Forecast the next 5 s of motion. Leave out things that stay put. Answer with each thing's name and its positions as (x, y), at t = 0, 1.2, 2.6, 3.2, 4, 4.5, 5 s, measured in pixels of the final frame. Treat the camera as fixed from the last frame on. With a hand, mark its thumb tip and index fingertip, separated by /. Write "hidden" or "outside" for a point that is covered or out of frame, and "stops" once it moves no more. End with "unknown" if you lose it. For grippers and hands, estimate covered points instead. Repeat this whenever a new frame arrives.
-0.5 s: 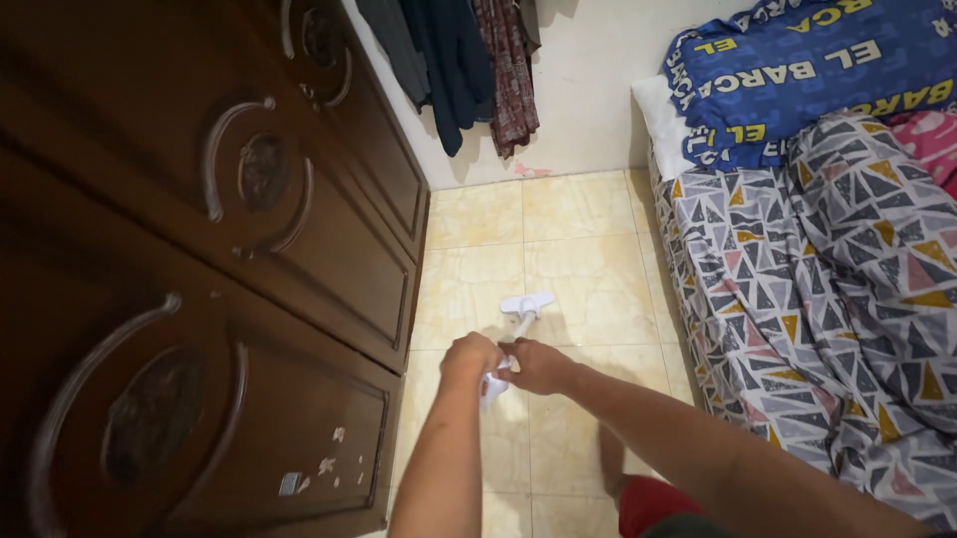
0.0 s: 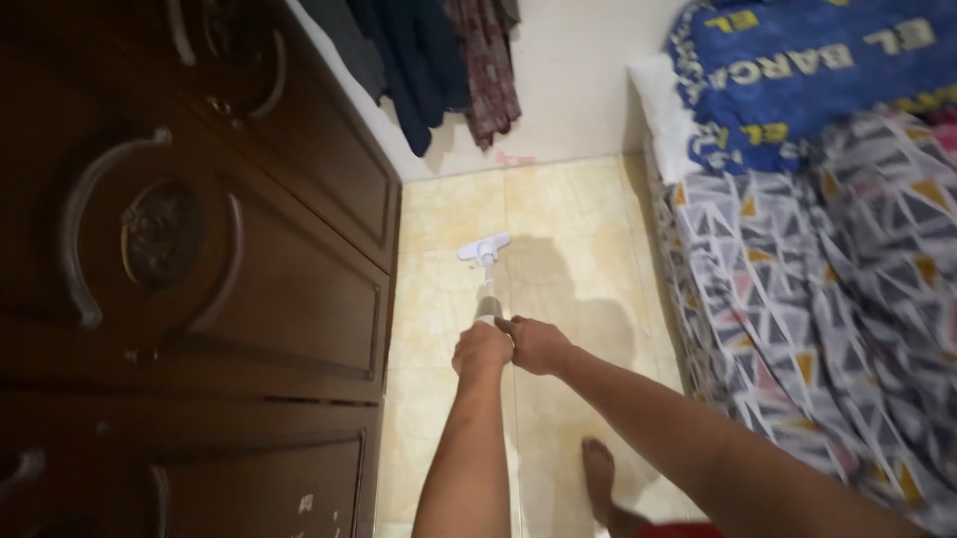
white stick vacuum cleaner: (489, 303) (378, 495) (391, 373) outside outside (571, 413) (532, 438)
left hand: (500, 338)/(492, 341) outside (387, 431)/(386, 432) outside outside (580, 486)/(530, 443) (517, 502)/(503, 471)
right hand: (508, 351)/(498, 320) outside/(393, 514) (429, 425)/(404, 388) outside outside (581, 492)/(573, 437) (534, 506)/(523, 453)

